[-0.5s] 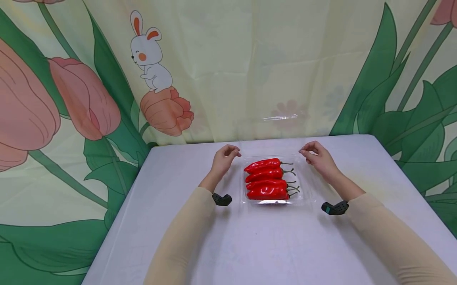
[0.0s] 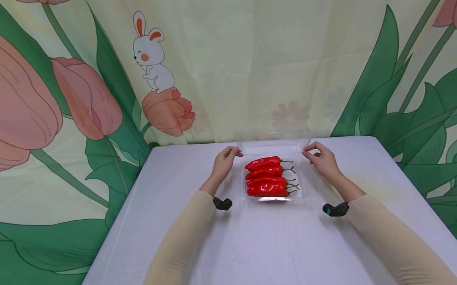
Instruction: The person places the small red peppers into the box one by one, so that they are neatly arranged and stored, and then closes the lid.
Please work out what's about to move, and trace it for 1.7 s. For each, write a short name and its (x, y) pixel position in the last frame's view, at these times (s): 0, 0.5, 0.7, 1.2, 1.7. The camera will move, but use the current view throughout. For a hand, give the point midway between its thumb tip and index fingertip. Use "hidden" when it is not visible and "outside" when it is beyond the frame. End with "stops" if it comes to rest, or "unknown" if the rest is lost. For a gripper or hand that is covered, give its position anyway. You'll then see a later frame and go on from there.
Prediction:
clear plastic box lid: (272, 143) (274, 162) (274, 170) (274, 174) hidden
left hand: (241, 149) (242, 157) (243, 162) (244, 171) unknown
right hand: (307, 151) (310, 157) (309, 158) (310, 165) unknown

